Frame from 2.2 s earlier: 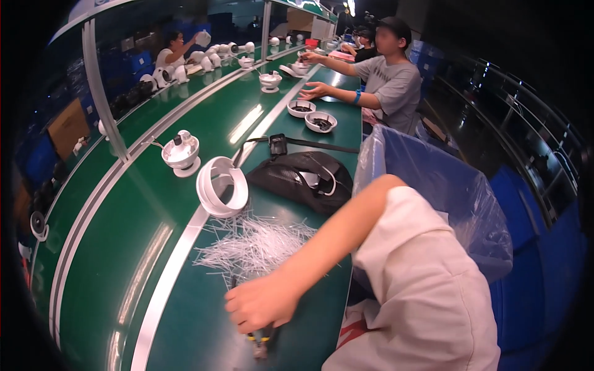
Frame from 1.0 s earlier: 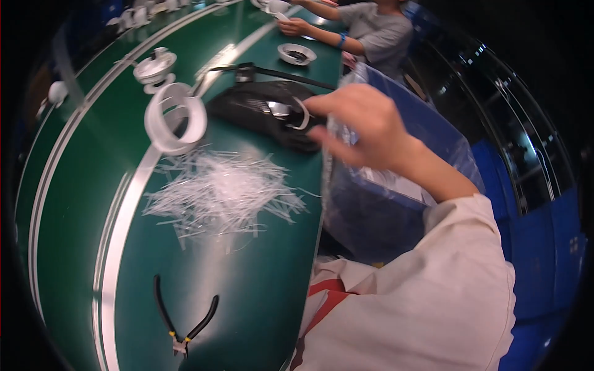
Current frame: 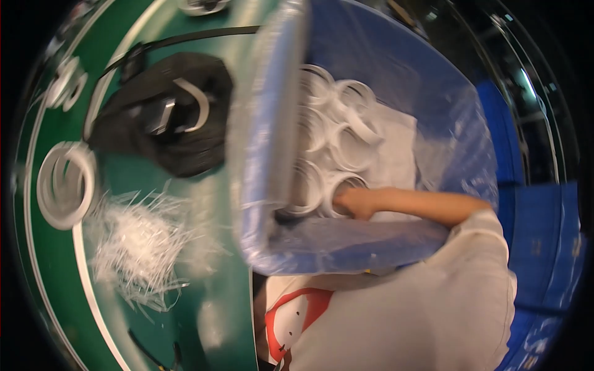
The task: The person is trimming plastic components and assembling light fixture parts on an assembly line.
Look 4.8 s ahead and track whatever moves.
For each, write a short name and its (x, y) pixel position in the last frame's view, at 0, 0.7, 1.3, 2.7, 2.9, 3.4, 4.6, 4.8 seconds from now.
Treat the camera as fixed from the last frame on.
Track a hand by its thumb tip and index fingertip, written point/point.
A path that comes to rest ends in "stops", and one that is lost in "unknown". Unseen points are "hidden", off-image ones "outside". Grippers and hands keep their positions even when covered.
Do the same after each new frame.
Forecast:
stack of white plastic rings: (346, 195) (373, 173) (114, 185) (113, 157) (108, 172) (108, 175) (105, 181) (105, 181)
stack of white plastic rings: (351, 147) (351, 147) (351, 147) (351, 147) (351, 147) (354, 140) (461, 171) (145, 291)
single white plastic ring: (364, 124) (364, 124) (364, 124) (378, 129) (361, 122) hidden hidden hidden
left hand: outside (62, 167)/(54, 169) unknown
right hand: (349, 223)/(337, 208) (379, 203)/(370, 180) (160, 136)/(137, 184) (381, 137)/(389, 117) (358, 140)/(369, 126) (336, 160)/(350, 155) (490, 296)/(524, 153) (301, 334)/(197, 260)

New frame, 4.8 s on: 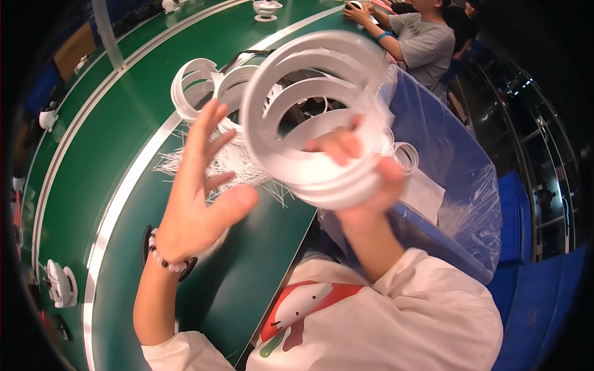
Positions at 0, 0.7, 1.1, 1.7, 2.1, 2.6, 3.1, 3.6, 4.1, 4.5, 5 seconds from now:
black and yellow cutting pliers: (167, 264) (167, 264) (167, 264) (167, 264) (167, 264) (167, 264) (90, 259) (85, 206) (90, 177) (90, 117) (81, 138)
stack of white plastic rings: (320, 119) (293, 161) (295, 160) (319, 133) (317, 140) stops
left hand: (259, 190)/(216, 103) (260, 151)/(264, 128) (267, 141)/(269, 133) (302, 140)/(275, 103) (141, 192)/(129, 171) (63, 249)/(55, 238) (76, 186)/(73, 186) (80, 189)/(77, 187) (87, 178)/(84, 176) (94, 163)/(90, 163) (75, 236)/(64, 231)
right hand: (387, 171)/(360, 116) (296, 186)/(294, 174) (311, 212)/(297, 205) (344, 218)/(320, 198) (288, 272)/(270, 260) (205, 269)/(156, 249) (134, 237)/(119, 217) (120, 201)/(112, 168) (117, 171)/(114, 150) (107, 125)/(112, 103) (95, 142)/(89, 127)

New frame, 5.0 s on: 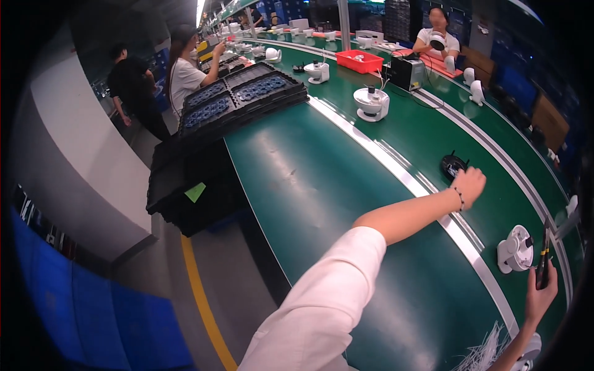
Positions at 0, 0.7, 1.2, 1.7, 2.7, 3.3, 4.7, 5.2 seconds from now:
black and yellow cutting pliers: (544, 255) (491, 298) (473, 330) (450, 323) (374, 318) stops
round black plastic component: (453, 167) (457, 172) (402, 170) (343, 167) hidden hidden (366, 177) (366, 177)
left hand: (470, 198)/(477, 185) (466, 194)/(469, 188) (412, 200)/(419, 191) (358, 189)/(359, 175) (433, 237)/(432, 240) (435, 234)/(431, 234) (434, 265)/(434, 268) (498, 340)/(506, 327)
right hand: (536, 269)/(546, 260) (482, 330)/(506, 292) (457, 370)/(496, 319) (429, 361)/(468, 312) unknown

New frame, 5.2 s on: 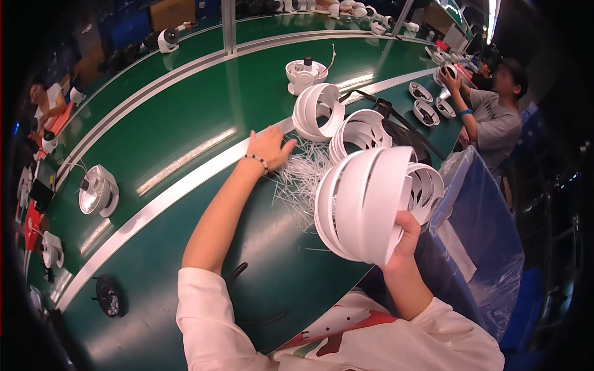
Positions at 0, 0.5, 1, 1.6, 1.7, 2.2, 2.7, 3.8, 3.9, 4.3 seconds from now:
stack of white plastic rings: (365, 204) (274, 116) (286, 125) (299, 125) stops
single white plastic ring: hidden hidden hidden (435, 264) (431, 264) (459, 218) (422, 226) (427, 235) (427, 235) (431, 226)
left hand: (292, 143)/(283, 132) (216, 129)/(228, 129) (267, 127)/(255, 124) (213, 123)/(202, 106) (210, 129)/(197, 112) unknown
right hand: (391, 210)/(376, 186) (290, 122)/(287, 116) (297, 214)/(322, 172) (430, 271)/(434, 267) (419, 274)/(423, 271) (477, 216)/(468, 216) (436, 214)/(433, 218) (432, 227)/(433, 223) (432, 225)/(431, 223) (415, 229)/(419, 225)

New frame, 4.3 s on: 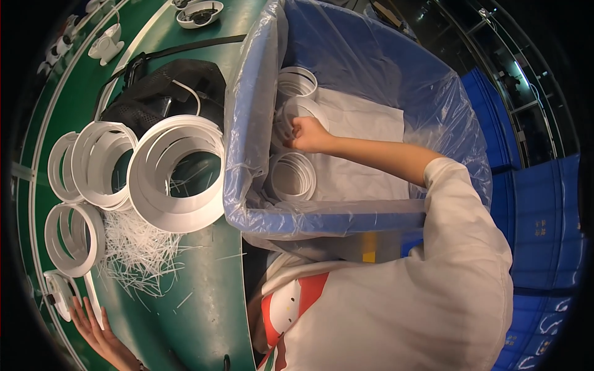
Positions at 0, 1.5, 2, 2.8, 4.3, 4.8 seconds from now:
black and yellow cutting pliers: outside outside outside outside outside (34, 134)
single white plastic ring: (302, 122) (300, 119) (304, 76) (126, 309) (145, 255) (145, 255)
right hand: (285, 142)/(287, 132) (285, 143)/(288, 137) (305, 84)/(306, 74) (212, 307)/(142, 285) (128, 352)/(113, 364) (49, 107)/(41, 101)

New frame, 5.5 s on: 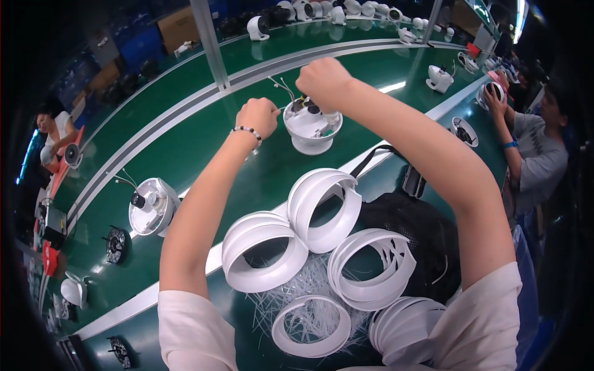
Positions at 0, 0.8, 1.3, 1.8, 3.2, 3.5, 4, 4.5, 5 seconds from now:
black and yellow cutting pliers: (304, 100) (172, 132) (171, 151) (182, 148) (76, 254) (81, 274) (85, 313) (114, 298) (117, 298)
white dome housing with wires: (74, 290) (74, 290) (74, 290) (74, 290) (74, 290) (95, 248) (95, 239) (107, 228) (99, 221)
left hand: (273, 115)/(272, 116) (181, 266)/(179, 238) (164, 172)/(163, 169) (173, 156)/(174, 151) (122, 334)/(113, 327) (82, 271)/(100, 257) (96, 249)/(91, 238) (115, 283)/(98, 262) (113, 278)/(87, 267)
right hand: (326, 101)/(317, 91) (215, 114)/(190, 89) (198, 133)/(179, 120) (208, 128)/(192, 115) (97, 220)/(56, 219) (111, 240)/(53, 240) (123, 287)/(59, 278) (151, 283)/(128, 248) (135, 301)/(165, 278)

